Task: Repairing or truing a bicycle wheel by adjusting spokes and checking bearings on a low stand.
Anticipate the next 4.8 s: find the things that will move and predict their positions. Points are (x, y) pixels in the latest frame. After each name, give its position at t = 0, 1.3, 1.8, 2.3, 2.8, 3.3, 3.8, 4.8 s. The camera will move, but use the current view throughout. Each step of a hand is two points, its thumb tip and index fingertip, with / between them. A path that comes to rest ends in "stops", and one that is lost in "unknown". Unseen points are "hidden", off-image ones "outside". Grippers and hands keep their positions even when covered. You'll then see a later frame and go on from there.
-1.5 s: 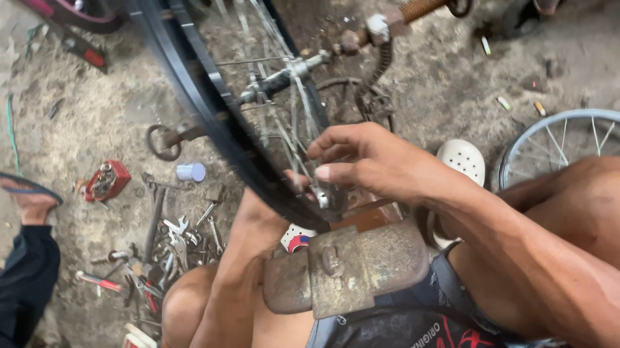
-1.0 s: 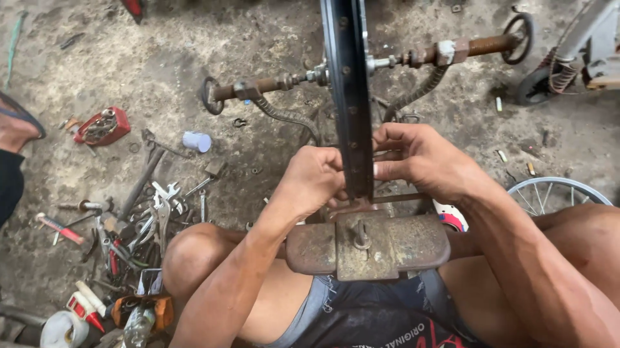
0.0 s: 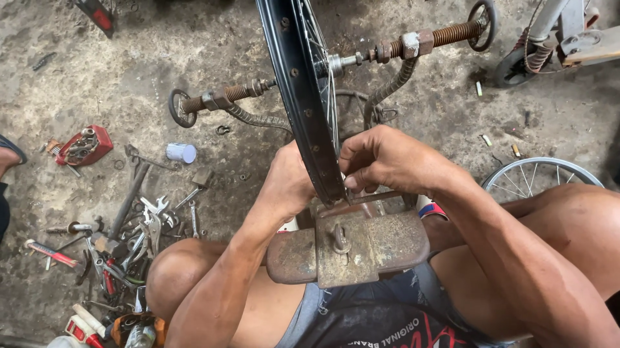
black spoked bicycle wheel: (304, 82) (308, 79) (314, 72) (314, 69) (319, 71) (299, 82) (306, 72) (297, 64)
small round metal spoke wrench: hidden hidden hidden hidden (326, 169) (282, 159) (231, 147) (244, 184)
left hand: (338, 169)/(329, 160) (323, 186)/(322, 165) (326, 187)/(329, 168) (324, 185)/(333, 174) (320, 164)/(321, 154) (306, 160)/(310, 150) (209, 115)/(219, 118) (310, 179)/(296, 181)
right hand: (349, 185)/(343, 178) (355, 184)/(344, 181) (348, 181)/(336, 182) (329, 184)/(340, 177) (351, 141)/(346, 138) (327, 165)/(317, 110) (366, 189)/(366, 159) (364, 130)/(362, 95)

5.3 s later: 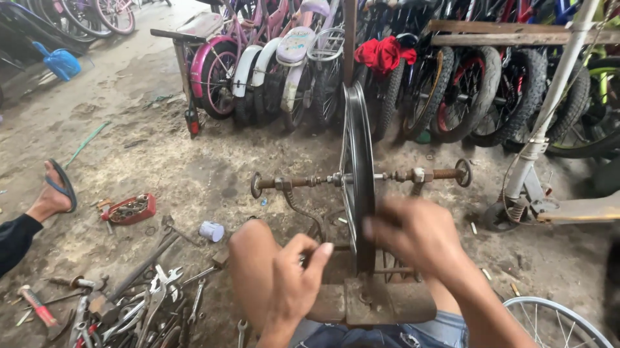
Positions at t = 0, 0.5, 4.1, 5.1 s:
black spoked bicycle wheel: (359, 178) (363, 183) (386, 178) (381, 169)
rusty metal wheel truing stand: (363, 261) (369, 261) (365, 267) (418, 246)
small round metal spoke wrench: (304, 259) (266, 283) hidden hidden
left hand: (327, 246)/(321, 254) (278, 264)/(276, 273) (272, 183)/(271, 186) (300, 252)/(285, 230)
right hand: (367, 223)/(377, 216) (424, 261)/(420, 258) (565, 266)/(551, 249) (498, 155)/(487, 159)

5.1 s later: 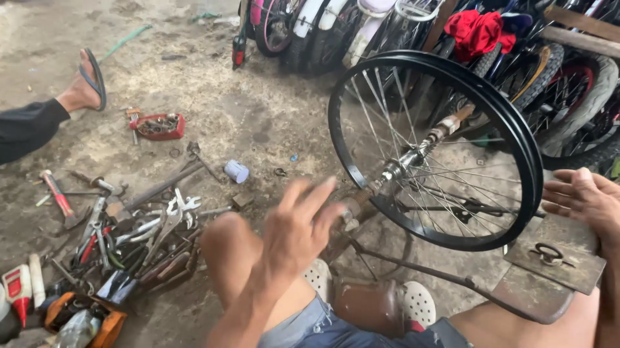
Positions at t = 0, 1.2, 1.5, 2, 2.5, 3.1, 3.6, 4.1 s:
black spoked bicycle wheel: (431, 153) (446, 157) (446, 156) (448, 151) (447, 154) (440, 149) stops
left hand: (343, 207)/(333, 179) (293, 238)/(293, 234) (294, 237)/(294, 233) (296, 237)/(295, 231) (294, 237)/(294, 232) (291, 190)/(289, 194) (324, 202)/(320, 200) (341, 198)/(333, 189)
right hand: (582, 172)/(563, 173) (566, 210)/(553, 197) (576, 210)/(570, 199) (579, 206)/(569, 198) (580, 207)/(565, 199) (556, 202)/(533, 200) unknown

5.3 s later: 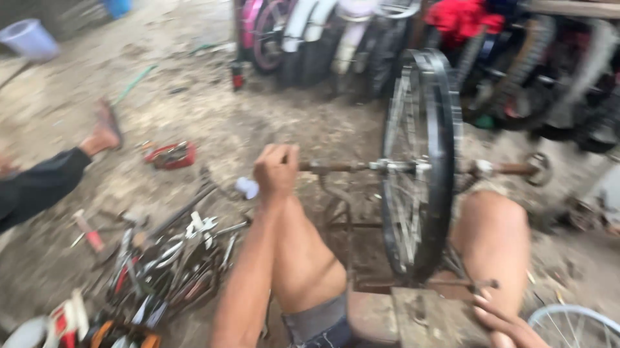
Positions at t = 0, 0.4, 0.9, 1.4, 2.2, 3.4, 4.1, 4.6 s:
black spoked bicycle wheel: (420, 167) (412, 155) (415, 150) (414, 159) (409, 160) (415, 163) (407, 161) (415, 161)
rusty metal wheel truing stand: (402, 251) (403, 239) (401, 229) (402, 236) stops
left hand: (294, 145)/(291, 149) (297, 131)/(293, 134) (298, 125)/(292, 133) (295, 132)/(288, 143) (307, 236)/(306, 229) (347, 159)/(345, 137) (315, 188)/(318, 183) (314, 213)/(313, 208)
right hand: (498, 320)/(485, 303) (483, 320)/(479, 293) (479, 318)/(477, 287) (488, 326)/(484, 287) (492, 310)/(505, 296) (495, 313)/(506, 298) (503, 307)/(508, 293) (445, 162)/(443, 152)

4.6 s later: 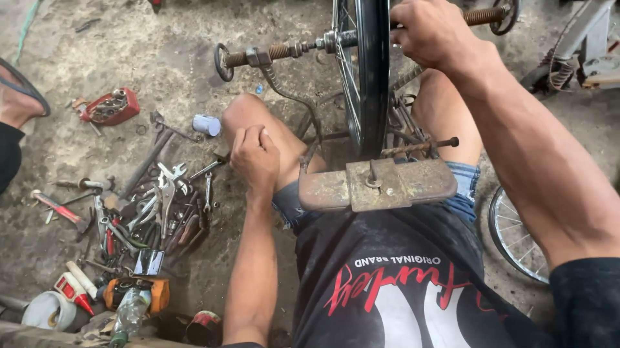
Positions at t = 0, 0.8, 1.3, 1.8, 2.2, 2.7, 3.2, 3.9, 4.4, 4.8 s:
black spoked bicycle wheel: (362, 41) (370, 52) (374, 42) (369, 43) (366, 47) (359, 40) (363, 37) stops
small round metal spoke wrench: hidden hidden (349, 107) (347, 130) (312, 134) (281, 138) (259, 141) hidden hidden hidden
left hand: (264, 131)/(263, 126) (264, 113)/(265, 113) (387, 89)/(366, 99) (381, 118)/(366, 129) (358, 41)/(336, 73) (274, 101)/(279, 109) (272, 146)/(259, 139) (188, 34)/(210, 60) (212, 39)/(229, 60) (211, 39)/(220, 57)
right hand: (396, 33)/(392, 21) (399, 38)/(393, 33) (396, 41)/(394, 30) (392, 40)/(393, 27) (387, 37)/(386, 28) (387, 32)/(378, 23) (390, 29)/(384, 17) outside outside outside

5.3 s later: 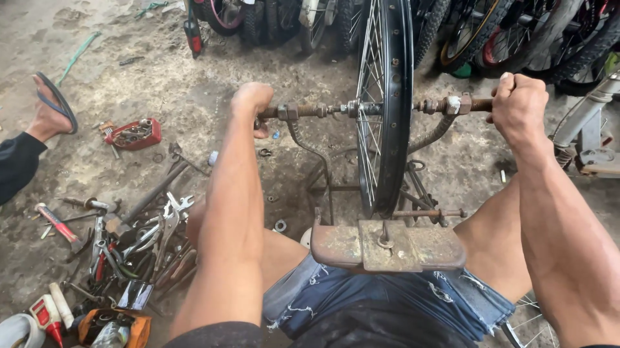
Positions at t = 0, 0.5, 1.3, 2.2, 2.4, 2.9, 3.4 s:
rusty metal wheel truing stand: (382, 191) (382, 191) (377, 190) (377, 185) (376, 191) (371, 198) (370, 194)
left hand: (261, 103)/(266, 109) (255, 81)/(267, 107) (259, 93)/(266, 110) (361, 102)/(373, 52) (343, 173)/(374, 149) (266, 113)/(272, 101) (271, 113)/(272, 109)
right hand: (505, 70)/(497, 91) (506, 72)/(499, 94) (507, 73)/(498, 93) (471, 166)/(470, 163) (462, 191)/(445, 200) (454, 211)/(451, 208) (451, 213)/(444, 217)

